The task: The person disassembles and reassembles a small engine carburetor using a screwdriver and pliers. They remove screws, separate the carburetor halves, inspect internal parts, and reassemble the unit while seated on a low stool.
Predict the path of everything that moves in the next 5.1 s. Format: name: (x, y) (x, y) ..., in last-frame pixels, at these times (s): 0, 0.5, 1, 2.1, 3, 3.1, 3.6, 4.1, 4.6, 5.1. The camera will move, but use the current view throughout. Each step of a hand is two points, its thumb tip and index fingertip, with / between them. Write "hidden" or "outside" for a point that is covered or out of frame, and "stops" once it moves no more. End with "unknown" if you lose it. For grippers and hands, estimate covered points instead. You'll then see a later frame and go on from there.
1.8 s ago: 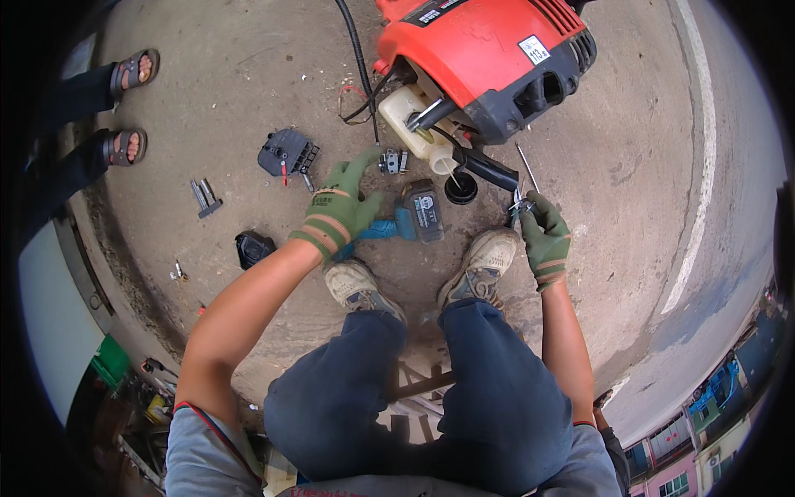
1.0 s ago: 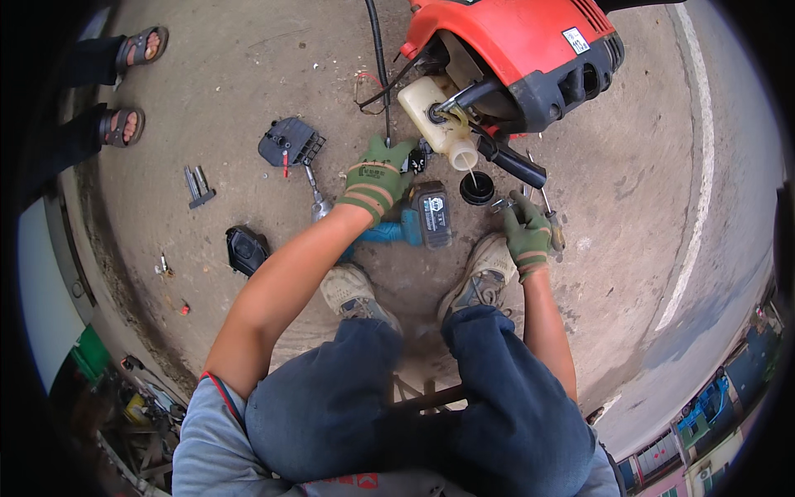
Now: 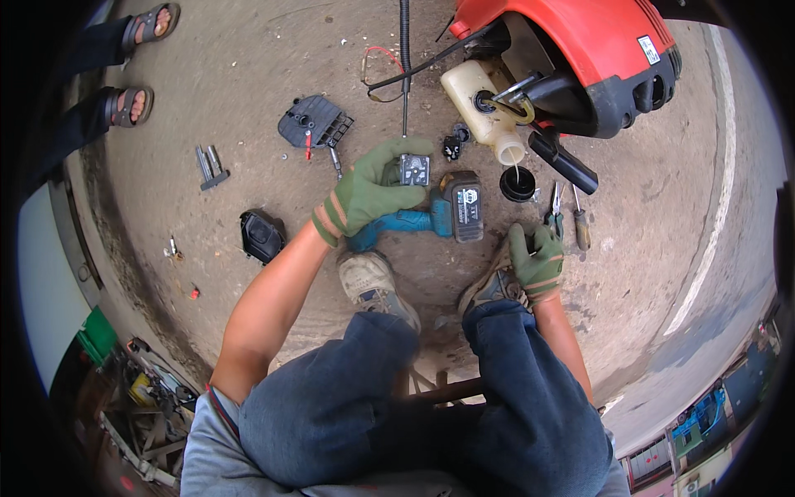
silver carburetor body: (414, 170) (391, 170) (369, 177) stops
green-handled needle-nose pliers: (555, 212) (555, 212) (555, 212) (563, 214) (495, 232) (455, 200) (437, 188) (439, 184) (439, 182) (433, 184)
left hand: (420, 199)/(429, 148) (391, 200)/(405, 149) (374, 203)/(391, 150) stops
right hand: (515, 230)/(519, 225) (439, 231)/(443, 206) (445, 151)/(462, 129) (558, 234)/(569, 231) (513, 288)/(502, 291) (485, 257)/(474, 263) (460, 209)/(439, 220) (459, 176)/(441, 195) (461, 173)/(444, 193) (468, 183)/(450, 203)

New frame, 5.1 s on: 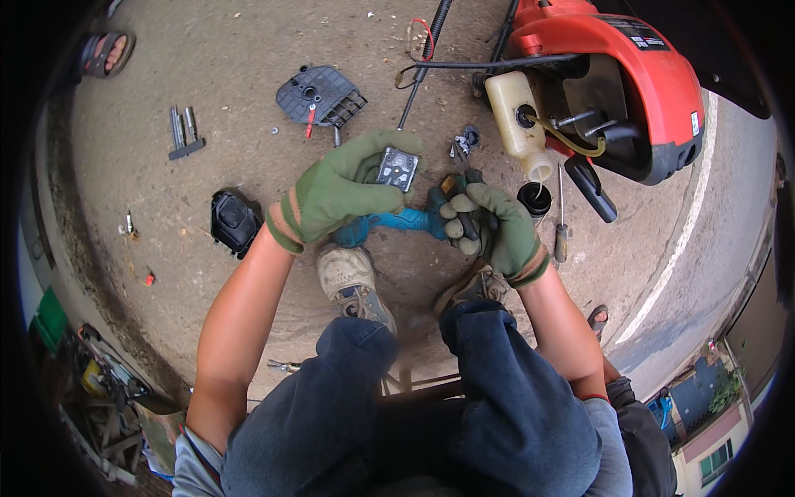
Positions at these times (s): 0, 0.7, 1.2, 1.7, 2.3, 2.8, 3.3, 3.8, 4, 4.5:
silver carburetor body: (397, 169) (420, 176) (423, 178) (423, 177) (406, 173) (403, 172) (406, 173) (410, 175) (410, 176) (416, 178)
green-handled needle-nose pliers: (467, 189) (463, 235) (462, 235) (463, 242) (510, 229) (525, 223) (505, 231) stops
small square carburetor cover with dark gasket: (462, 145) (462, 145) (462, 145) (462, 145) (462, 145) (462, 145) (462, 145) (463, 150) (462, 150) (510, 174)
left hand: (398, 201)/(417, 146) (419, 210)/(441, 150) (421, 214)/(443, 153) (421, 214)/(442, 153) (407, 205)/(425, 148) (407, 205)/(423, 147) (403, 207)/(423, 147) (396, 213)/(424, 144) stops
right hand: (478, 188)/(456, 206) (475, 290)/(471, 280) (475, 289)/(472, 281) (478, 299)/(480, 295) (505, 254)/(488, 262) (501, 211)/(516, 194) (511, 121)/(485, 112) (511, 111)/(481, 105) (508, 116)/(479, 109) (505, 184)/(509, 151)

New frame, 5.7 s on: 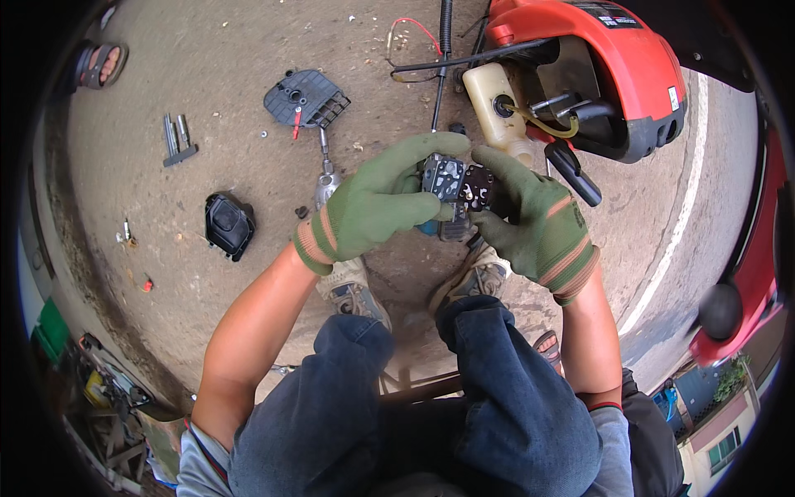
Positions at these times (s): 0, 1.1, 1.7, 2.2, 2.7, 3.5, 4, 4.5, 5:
silver carburetor body: (442, 178) (443, 179) (444, 179) (445, 180) (449, 181) (438, 181) (436, 181) (436, 179) (419, 180)
small square carburetor cover with dark gasket: (477, 186) (467, 184) (456, 185) (453, 185) (445, 185) (440, 184) (432, 183) (426, 181) hidden
left hand: (436, 207)/(455, 147) (439, 208)/(459, 147) (436, 199)/(457, 141) (437, 200)/(461, 142) (437, 201)/(461, 140) (423, 204)/(448, 141) (417, 205)/(444, 136) (419, 202)/(447, 140) (413, 161)/(432, 145)
right hand: (477, 221)/(479, 155) (486, 214)/(477, 148) (481, 208)/(472, 156) (477, 209)/(471, 158) (468, 209)/(460, 152) (458, 214)/(458, 150) (459, 211)/(452, 145) (459, 214)/(453, 151) (428, 214)/(429, 147)

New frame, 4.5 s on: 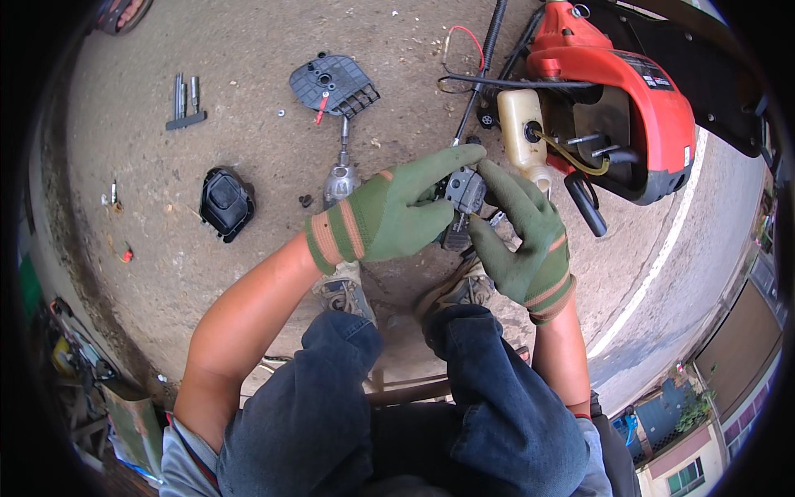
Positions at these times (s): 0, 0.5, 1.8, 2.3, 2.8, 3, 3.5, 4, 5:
silver carburetor body: (463, 190) (448, 188) (424, 174) (430, 165) (438, 170) (439, 171) (440, 172) (439, 173) (419, 176)
green-handled needle-nose pliers: hidden hidden (500, 246) (544, 242) (535, 192) (533, 185) (531, 182) (530, 181) (602, 296)
left hand: (443, 210)/(478, 154) (447, 169)/(462, 156) (414, 154)/(440, 144) (420, 145)/(446, 139) (423, 148)/(450, 139) (424, 148)/(450, 139) (425, 148)/(452, 142) (426, 150)/(451, 142) (412, 151)/(438, 141)
right hand: (479, 227)/(486, 166) (451, 222)/(466, 158) (495, 252)/(492, 251) (545, 262)/(535, 238) (529, 200)/(531, 180) (522, 187)/(530, 173) (518, 181)/(529, 170) (517, 177)/(526, 167) (598, 302)/(608, 304)

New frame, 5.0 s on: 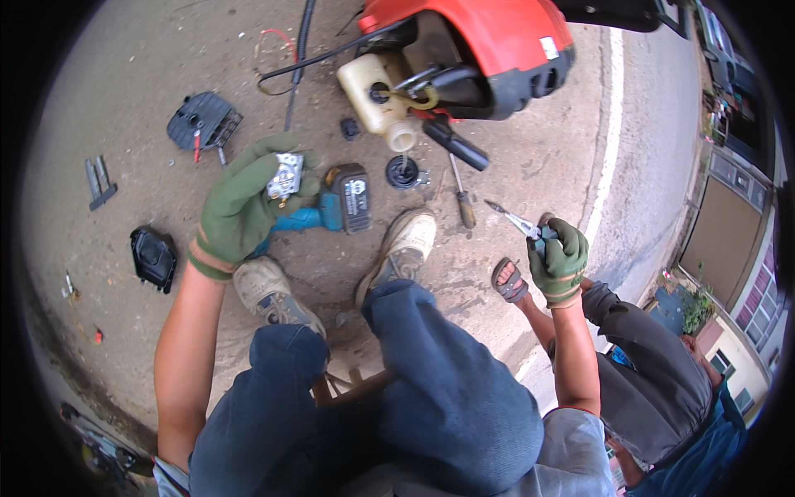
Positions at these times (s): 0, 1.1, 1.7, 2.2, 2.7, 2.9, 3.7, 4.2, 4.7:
silver carburetor body: (284, 176) (319, 174) (329, 174) (331, 172) (340, 169) (341, 171) (365, 171) (362, 165) (351, 168)
green-handled needle-nose pliers: (534, 232) (472, 248) (407, 221) (420, 214) (437, 208) (440, 209) (448, 208) (442, 220) (438, 185)
black diaphragm with round metal plate: (494, 206) (417, 227) (357, 166) (366, 160) (369, 152) (373, 157) (376, 156) (352, 164) (339, 165)
left hand: (267, 157)/(296, 138) (296, 159)/(324, 137) (301, 159)/(332, 135) (302, 158)/(335, 136) (321, 165)/(340, 134) (327, 166)/(346, 134) (345, 146)/(376, 129) (334, 152)/(366, 127) (325, 154)/(361, 128)
right hand: (532, 239)/(543, 239) (462, 264)/(474, 251) (401, 252)/(403, 253) (415, 248)/(417, 243) (431, 240)/(439, 230) (436, 242)/(445, 233) (456, 241)/(471, 222) (453, 250)/(460, 227) (451, 225)/(451, 202)

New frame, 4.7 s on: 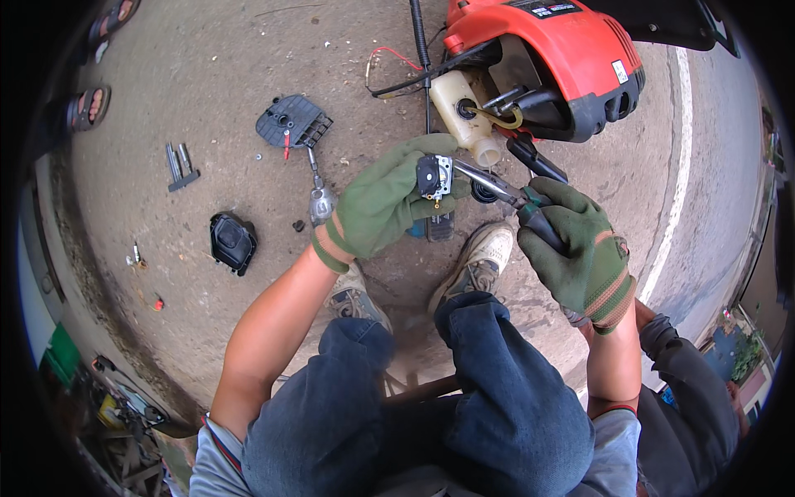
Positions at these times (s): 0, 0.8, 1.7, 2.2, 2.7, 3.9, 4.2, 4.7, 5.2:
silver carburetor body: (439, 178) (413, 180) (407, 181) (407, 181) (416, 180) stops
green-handled needle-nose pliers: (518, 200) (487, 189) (481, 189) (488, 202) (504, 210) (496, 209) (493, 209) (494, 209) (510, 211)
black diaphragm with round metal plate: (427, 174) (400, 173) (393, 177) (400, 179) (426, 178) (417, 178) stops
left hand: (415, 163)/(448, 141) (386, 160)/(425, 143) (387, 169)/(424, 147) (384, 163)/(422, 145) (384, 152)/(428, 146) (397, 162)/(429, 148) (404, 173)/(428, 150) stops
right hand: (528, 240)/(529, 217) (507, 226)/(515, 216) (499, 223)/(507, 210) (505, 234)/(512, 224) (512, 244)/(519, 238) (504, 243)/(515, 238) (507, 248)/(514, 239) (506, 247)/(515, 237) (520, 250)/(527, 241)

